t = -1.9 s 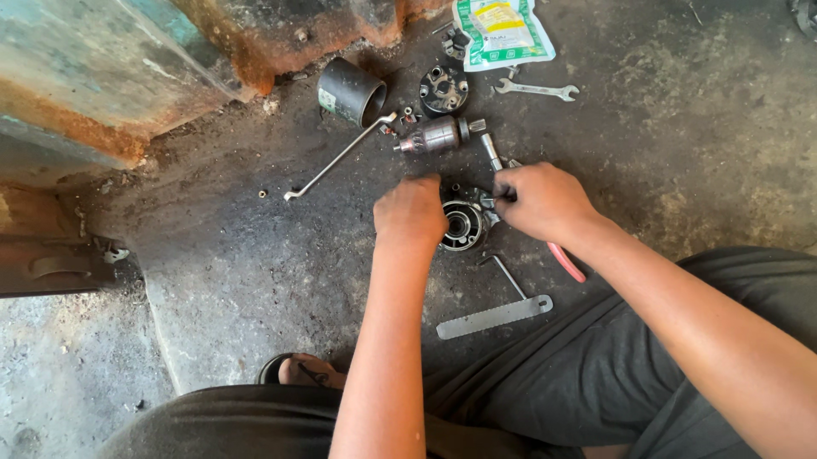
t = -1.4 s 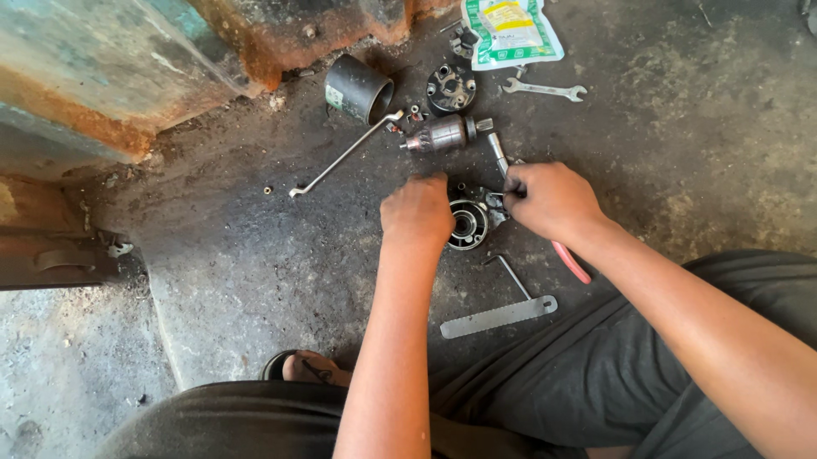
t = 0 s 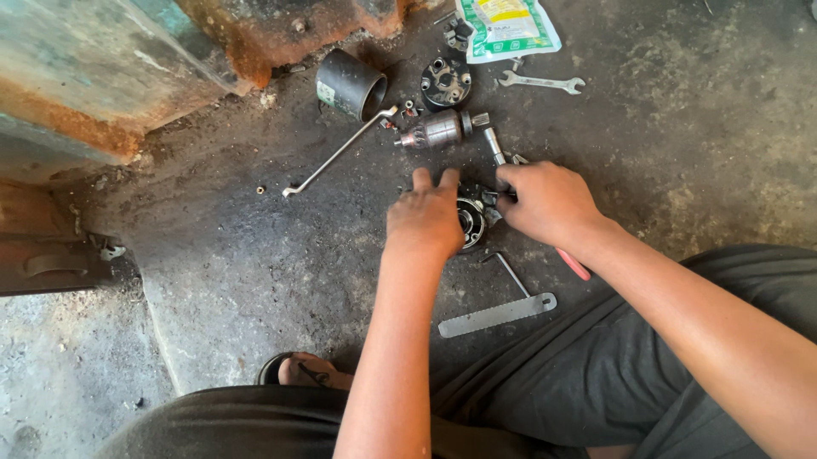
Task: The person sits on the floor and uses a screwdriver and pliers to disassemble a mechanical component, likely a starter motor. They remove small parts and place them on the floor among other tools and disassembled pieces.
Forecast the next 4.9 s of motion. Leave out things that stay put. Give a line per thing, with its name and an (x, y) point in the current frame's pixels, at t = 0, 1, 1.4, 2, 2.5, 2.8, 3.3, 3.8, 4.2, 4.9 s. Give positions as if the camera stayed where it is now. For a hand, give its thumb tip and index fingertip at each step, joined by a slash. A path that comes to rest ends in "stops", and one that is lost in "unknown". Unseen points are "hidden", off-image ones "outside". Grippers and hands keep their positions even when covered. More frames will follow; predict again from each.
round metal starter motor housing: (468, 221) (463, 220) (464, 221) (466, 219) (470, 213) (478, 212) (482, 207) (489, 209) stops
left hand: (443, 229)/(448, 177) (436, 217)/(430, 191) (434, 208)/(434, 197) (435, 202)/(434, 191) (452, 224)/(439, 196) (462, 232)/(445, 192) (503, 226)/(452, 155) (509, 268)/(473, 165) (503, 276)/(474, 165) (503, 277)/(476, 167)

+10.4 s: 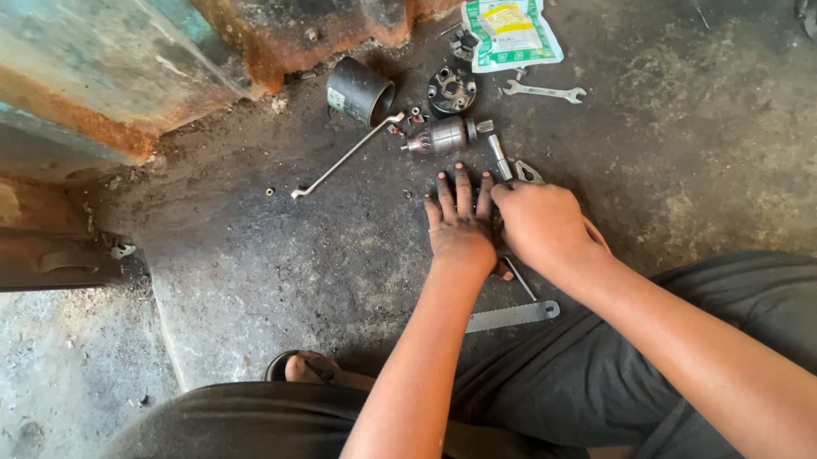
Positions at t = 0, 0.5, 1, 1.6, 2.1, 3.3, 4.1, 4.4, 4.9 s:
left hand: (510, 279)/(482, 172) (508, 277)/(481, 171) (510, 276)/(481, 169) (506, 277)/(480, 168) (508, 271)/(484, 172) (487, 212)/(456, 134) (443, 234)/(429, 161) (469, 255)/(439, 163) (485, 265)/(434, 192)
right hand: (510, 216)/(505, 202) (509, 209)/(497, 194) (505, 202)/(499, 191) (507, 212)/(500, 194) (502, 203)/(506, 196) (508, 191)/(516, 183) (505, 185)/(517, 181) (504, 187)/(510, 177) (502, 189)/(515, 184)

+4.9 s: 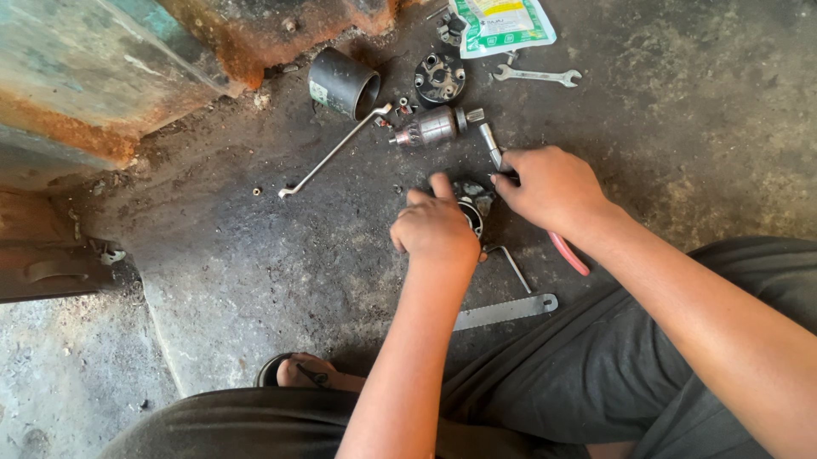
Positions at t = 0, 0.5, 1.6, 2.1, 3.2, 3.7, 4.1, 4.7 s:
round metal starter motor housing: (470, 210) (471, 201) stops
screwdriver with dark handle: (507, 176) (505, 179) (501, 187) (503, 184) hidden (497, 190) (501, 185) (502, 185)
left hand: (483, 261)/(428, 188) (460, 229)/(439, 177) (466, 226)/(443, 177) (486, 233)/(444, 181) stops
right hand: (497, 182)/(510, 176) (496, 186)/(510, 181) (498, 195)/(508, 191) (503, 193)/(511, 183) (499, 220)/(498, 201) (502, 207)/(506, 193) (506, 198)/(513, 190) (495, 199)/(494, 185)

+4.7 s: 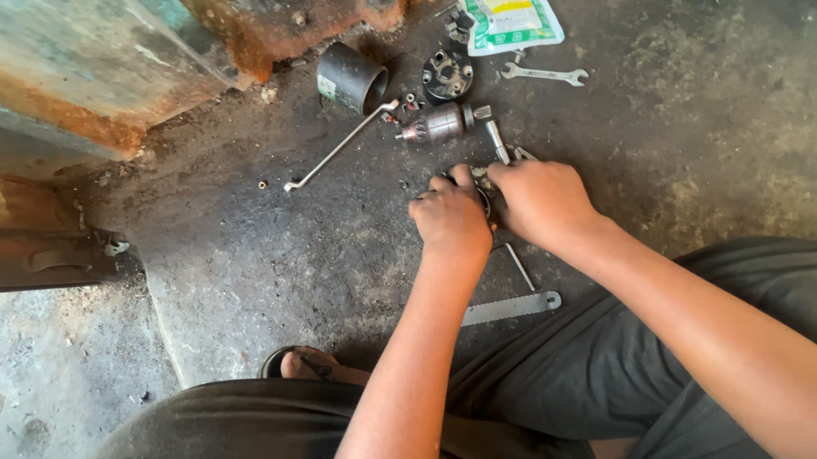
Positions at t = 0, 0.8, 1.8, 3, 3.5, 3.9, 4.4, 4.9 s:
right hand: (502, 198)/(501, 184) (516, 193)/(519, 180) (514, 194)/(520, 184) (509, 200)/(516, 190) (510, 199)/(515, 186) (509, 207)/(515, 196) (510, 209)/(512, 194) (513, 194)/(523, 187)

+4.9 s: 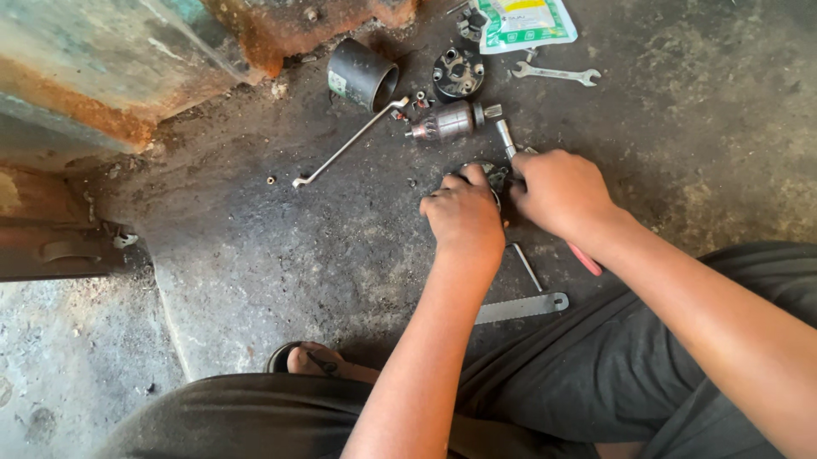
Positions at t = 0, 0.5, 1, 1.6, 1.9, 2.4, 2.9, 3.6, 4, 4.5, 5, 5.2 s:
left hand: (489, 216)/(459, 173) (503, 227)/(461, 174) (503, 225)/(461, 174) (495, 217)/(462, 172) stops
right hand: (520, 192)/(530, 185) (517, 197)/(524, 189) (515, 194)/(520, 187) (516, 195)/(524, 186) (515, 195)/(522, 184) (516, 197)/(522, 186) (517, 205)/(523, 190) (518, 209)/(520, 191) (516, 207)/(521, 188) (517, 199)/(523, 191) (514, 202)/(520, 189) (520, 189)/(525, 181)

